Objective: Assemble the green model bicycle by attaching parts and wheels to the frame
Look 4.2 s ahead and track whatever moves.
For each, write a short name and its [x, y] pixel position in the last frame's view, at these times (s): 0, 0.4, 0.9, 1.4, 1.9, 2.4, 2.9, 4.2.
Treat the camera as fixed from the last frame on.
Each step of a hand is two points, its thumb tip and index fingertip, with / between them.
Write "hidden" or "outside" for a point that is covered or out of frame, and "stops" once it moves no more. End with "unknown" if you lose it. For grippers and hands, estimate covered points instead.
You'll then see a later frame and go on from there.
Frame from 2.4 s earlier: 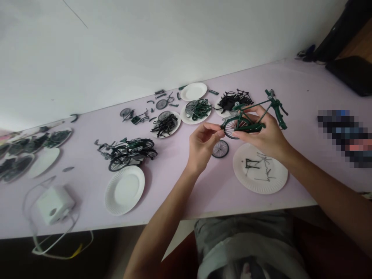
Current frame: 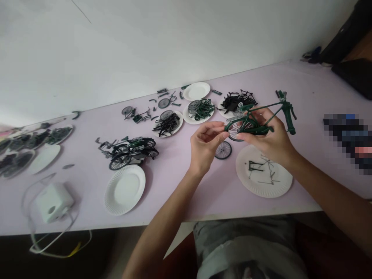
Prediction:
green model bicycle frame with rear wheel: [257, 121] [249, 122] [233, 118] [249, 116] [252, 108] stops
left hand: [232, 132]/[223, 126] [236, 134]/[229, 130] [228, 130]/[223, 129] [246, 148]/[250, 138] [262, 162]/[263, 163] [261, 167]/[260, 170] [266, 170]/[267, 170] [252, 152]/[264, 152]
right hand: [236, 134]/[246, 117] [237, 137]/[240, 118] [244, 123]/[236, 130] [246, 119]/[243, 127] [248, 120]/[247, 116] stops

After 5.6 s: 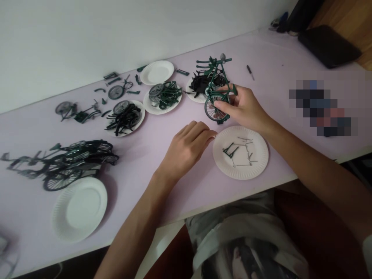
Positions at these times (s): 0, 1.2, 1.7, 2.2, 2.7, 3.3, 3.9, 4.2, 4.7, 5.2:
green model bicycle frame with rear wheel: [217, 93] [212, 100] [212, 100] [212, 101] [212, 104] [206, 110] stops
thin silver wire stay: [216, 136] hidden [207, 120] [209, 121] hidden hidden hidden hidden hidden [212, 128]
left hand: [212, 139]/[216, 137] [201, 126]/[203, 126] [198, 125]/[206, 125] [202, 127]/[208, 128] [211, 130]/[213, 129] [209, 128]/[210, 128] [208, 128]/[211, 128] [207, 128]/[210, 129] stops
right hand: [214, 102]/[214, 93] [213, 92]/[217, 106] [212, 98]/[213, 106] [212, 100]/[208, 102] [210, 103]/[208, 104] [204, 114]/[199, 113] [200, 115]/[203, 126] [201, 116]/[201, 125] [203, 118]/[198, 120] [204, 116]/[196, 115]

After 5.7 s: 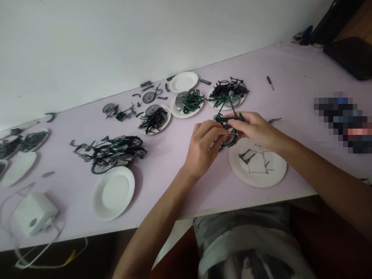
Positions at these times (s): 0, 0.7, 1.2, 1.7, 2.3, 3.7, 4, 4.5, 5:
right hand: [226, 121]/[219, 121] [227, 121]/[220, 118] [226, 122]/[219, 119] [227, 123]/[219, 121] [227, 121]/[220, 119] [228, 120]/[222, 119] [228, 121]/[221, 118] [227, 120]/[222, 117] [224, 129]/[223, 121]

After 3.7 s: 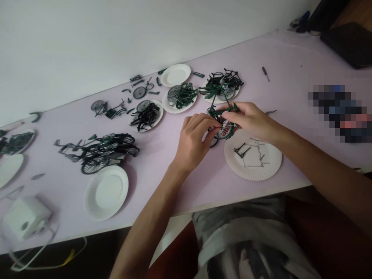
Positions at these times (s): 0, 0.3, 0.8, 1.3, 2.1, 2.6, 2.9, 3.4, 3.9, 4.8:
green model bicycle frame with rear wheel: [223, 109] [222, 108] [223, 108] [221, 109] [229, 95] [228, 96] [223, 98] [222, 101] stops
thin silver wire stay: [253, 166] [253, 166] [253, 166] [253, 166] hidden hidden hidden [222, 127] stops
left hand: [219, 128]/[220, 129] [220, 128]/[220, 129] [219, 126]/[222, 127] [217, 124]/[219, 126] [260, 168]/[258, 177] [251, 160]/[255, 165] [209, 124]/[211, 121] [214, 132]/[218, 132] [214, 132]/[220, 134] [214, 132]/[221, 133]
right hand: [221, 113]/[215, 112] [221, 114]/[215, 111] [220, 113]/[215, 111] [217, 122]/[217, 115] [226, 112]/[229, 99] [225, 109]/[227, 99] [223, 111]/[225, 102] [219, 111]/[221, 108] stops

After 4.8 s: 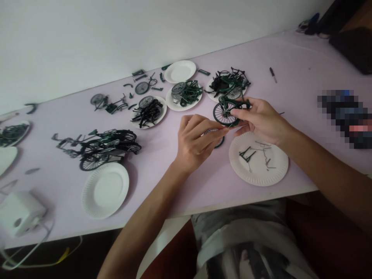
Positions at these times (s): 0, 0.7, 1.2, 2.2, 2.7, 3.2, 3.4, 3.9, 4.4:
green model bicycle frame with rear wheel: [231, 102] [232, 101] [232, 101] [225, 117] [225, 115] stops
thin silver wire stay: [232, 129] [233, 129] [233, 129] hidden hidden [229, 139] [229, 139] [227, 136] hidden
left hand: [222, 133]/[229, 134] [224, 132]/[228, 134] [224, 130]/[228, 132] [223, 137]/[228, 140] [220, 135]/[228, 138] [224, 135]/[227, 134] [224, 136]/[227, 133] [220, 129]/[222, 131] [220, 127]/[218, 132]
right hand: [229, 112]/[231, 106] [229, 111]/[231, 106] [229, 111]/[231, 107] [226, 130]/[221, 120] [226, 133]/[221, 119] [226, 134]/[220, 120] [225, 133]/[220, 118] [228, 113]/[226, 114] [226, 121]/[225, 118]

